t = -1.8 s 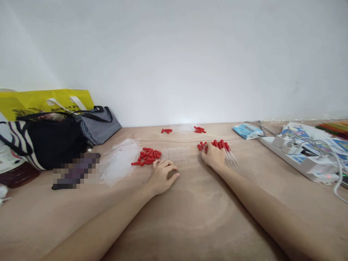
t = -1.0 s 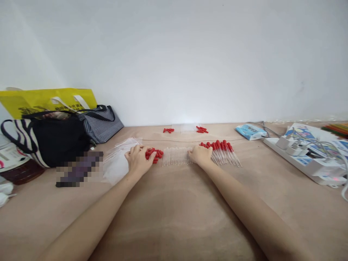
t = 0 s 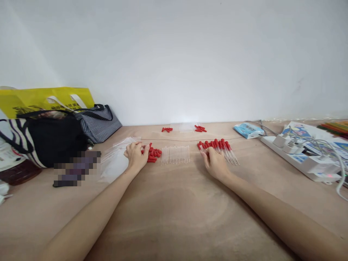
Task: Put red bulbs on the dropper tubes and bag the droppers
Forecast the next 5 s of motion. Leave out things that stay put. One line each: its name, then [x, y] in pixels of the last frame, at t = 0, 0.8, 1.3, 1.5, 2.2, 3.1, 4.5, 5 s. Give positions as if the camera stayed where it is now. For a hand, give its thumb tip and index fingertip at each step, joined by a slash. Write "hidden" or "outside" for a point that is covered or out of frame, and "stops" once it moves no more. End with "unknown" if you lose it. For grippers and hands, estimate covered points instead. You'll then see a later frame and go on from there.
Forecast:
red rubber bulb: [143, 151] [179, 167] [180, 172] [180, 173] [182, 177] [207, 145] hidden hidden
clear dropper tube: [203, 153] [191, 168] [189, 172] [190, 173] [190, 177] [212, 153] hidden hidden
red rubber bulb: hidden hidden hidden hidden hidden hidden [151, 155] [181, 174]
clear dropper tube: hidden hidden hidden hidden [189, 154] [189, 154] [192, 147] [196, 165]
left hand: [149, 147]/[149, 149] [180, 168]/[182, 169] [183, 171]/[184, 174] [183, 173]/[184, 177] [186, 177]/[185, 182] [177, 172]/[178, 163] [157, 158]/[155, 158] [182, 175]/[186, 173]
right hand: [203, 154]/[204, 157] [195, 171]/[191, 171] [194, 174]/[188, 174] [195, 174]/[189, 175] [191, 177]/[189, 181] [209, 151]/[208, 150] [192, 148]/[194, 153] [201, 169]/[195, 166]

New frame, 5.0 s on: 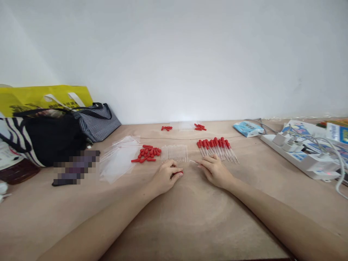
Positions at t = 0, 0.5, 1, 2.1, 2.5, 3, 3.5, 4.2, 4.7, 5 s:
red rubber bulb: [180, 173] [180, 167] [180, 171] [183, 172] [209, 139] [208, 141] hidden hidden hidden hidden
clear dropper tube: [196, 163] [189, 168] [188, 171] [190, 173] [214, 149] hidden hidden hidden hidden hidden
red rubber bulb: hidden hidden hidden hidden hidden hidden [148, 153] [166, 161] [179, 166] [177, 166]
clear dropper tube: hidden hidden hidden hidden [187, 153] [187, 153] [186, 153] [192, 145] [189, 166] [187, 168]
left hand: [182, 173]/[185, 172] [181, 168]/[182, 171] [182, 171]/[183, 174] [182, 172]/[186, 169] [180, 172]/[181, 168] [180, 172]/[181, 171] [154, 153]/[151, 154] [168, 162]/[168, 163] [181, 167]/[183, 168] [180, 166]/[183, 169]
right hand: [200, 167]/[194, 164] [195, 172]/[190, 170] [196, 173]/[189, 173] [194, 174]/[190, 174] [213, 149]/[212, 147] [204, 147]/[205, 149] [187, 151]/[190, 152] [193, 149]/[193, 151] [196, 170]/[190, 170] [193, 173]/[189, 173]

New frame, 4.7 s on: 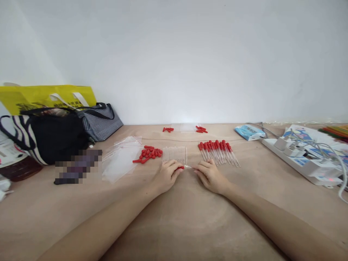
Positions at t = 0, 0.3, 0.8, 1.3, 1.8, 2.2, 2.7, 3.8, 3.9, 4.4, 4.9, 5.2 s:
red rubber bulb: [181, 167] [179, 167] [181, 174] [182, 173] [196, 145] stops
clear dropper tube: [190, 167] [189, 170] [190, 174] [188, 173] [201, 154] [199, 154] hidden [200, 156] stops
red rubber bulb: hidden hidden hidden hidden hidden hidden [149, 154] [176, 171] [176, 171] [179, 169] [178, 173] [178, 175]
clear dropper tube: hidden hidden hidden hidden hidden [186, 155] [186, 154] [192, 165] [191, 166] [188, 170] [187, 173] [187, 175]
left hand: [182, 168]/[184, 169] [181, 168]/[184, 170] [183, 176]/[184, 179] [183, 174]/[184, 178] [172, 168]/[171, 168] [173, 169]/[171, 172] [155, 155]/[153, 154] [176, 174]/[181, 172] [178, 173]/[181, 172] [179, 170]/[181, 171] [179, 174]/[180, 177] [181, 175]/[181, 178]
right hand: [197, 171]/[191, 171] [194, 175]/[190, 175] [195, 176]/[192, 178] [191, 177]/[188, 178] [201, 154]/[200, 152] [198, 154]/[197, 154] [188, 153]/[189, 155] [197, 168]/[194, 166] [196, 170]/[191, 168] [193, 174]/[189, 173] [194, 174]/[190, 176] [191, 175]/[187, 177]

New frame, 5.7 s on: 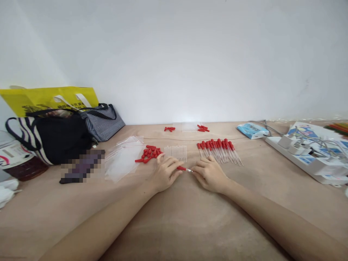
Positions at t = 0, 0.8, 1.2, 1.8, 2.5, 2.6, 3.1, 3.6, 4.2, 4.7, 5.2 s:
red rubber bulb: [182, 168] [199, 145] hidden hidden hidden hidden hidden hidden hidden hidden hidden
clear dropper tube: [191, 171] [201, 152] hidden hidden hidden hidden hidden hidden hidden hidden hidden
red rubber bulb: hidden hidden [153, 152] [160, 149] [182, 171] [182, 169] [180, 169] [180, 174] [181, 171] [195, 146] [196, 144]
clear dropper tube: hidden [186, 153] [185, 154] [188, 148] [191, 170] [191, 169] [189, 171] [189, 174] [189, 171] [198, 153] hidden
left hand: [180, 170]/[182, 166] [177, 171]/[173, 174] [159, 153]/[156, 155] [160, 152]/[157, 153] [183, 173]/[185, 173] [182, 170]/[183, 172] [183, 170]/[183, 172] [184, 175]/[184, 178] [183, 171]/[184, 171] [172, 163]/[172, 160] [157, 155]/[155, 153]
right hand: [194, 171]/[192, 172] [200, 149]/[200, 150] [184, 151]/[188, 154] [189, 149]/[191, 153] [196, 173]/[192, 172] [196, 173]/[192, 171] [195, 175]/[190, 174] [195, 174]/[190, 176] [195, 174]/[189, 172] [198, 152]/[196, 151] [192, 151]/[194, 152]

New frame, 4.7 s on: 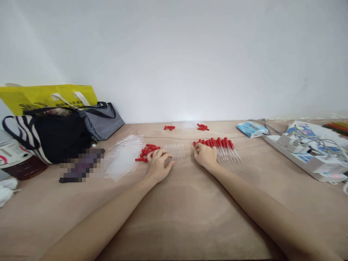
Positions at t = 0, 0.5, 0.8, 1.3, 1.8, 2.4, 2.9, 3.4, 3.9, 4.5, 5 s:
red rubber bulb: [139, 159] [138, 159] [138, 159] [152, 152] [178, 171] [180, 167] [179, 168] [181, 174] [182, 164] [194, 143] [194, 144]
clear dropper tube: [184, 152] [184, 152] [184, 152] [184, 151] [197, 149] [190, 166] [188, 169] [189, 174] [192, 168] hidden hidden
left hand: [172, 162]/[172, 159] [157, 154]/[155, 152] [141, 161]/[141, 156] [154, 156]/[156, 153] [177, 174]/[177, 171] [181, 168]/[182, 170] [182, 169]/[183, 172] [184, 175]/[184, 177] [180, 168]/[180, 161] [157, 157]/[156, 153] [161, 152]/[163, 152]
right hand: [198, 151]/[196, 150] [192, 149]/[194, 151] [185, 151]/[188, 154] [182, 151]/[185, 152] [199, 153]/[198, 154] [201, 169]/[194, 169] [199, 171]/[190, 171] [196, 175]/[190, 176] [196, 169]/[194, 169] [195, 150]/[194, 150] [182, 150]/[185, 153]

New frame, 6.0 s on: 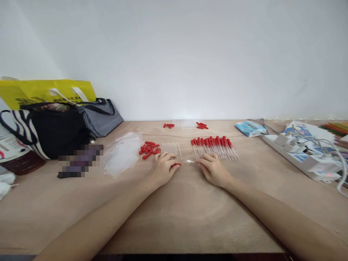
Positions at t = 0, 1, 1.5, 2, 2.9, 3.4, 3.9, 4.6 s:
red rubber bulb: [177, 165] [178, 165] [180, 171] [192, 143] hidden hidden hidden hidden
clear dropper tube: [192, 162] [187, 167] [188, 171] [198, 152] hidden hidden hidden hidden
red rubber bulb: hidden hidden hidden hidden [147, 153] [167, 158] [180, 165] [180, 168]
clear dropper tube: hidden hidden [179, 150] [179, 150] [178, 149] [186, 145] [189, 165] [188, 168]
left hand: [179, 165]/[179, 165] [181, 166]/[182, 168] [183, 171]/[183, 174] [170, 161]/[169, 151] [149, 157]/[148, 155] [168, 159]/[169, 159] [183, 167]/[183, 167] [183, 169]/[183, 172]
right hand: [199, 165]/[194, 163] [194, 170]/[190, 170] [192, 171]/[188, 173] [198, 154]/[196, 154] [180, 149]/[181, 147] [190, 152]/[188, 150] [195, 168]/[191, 168] [197, 168]/[189, 169]

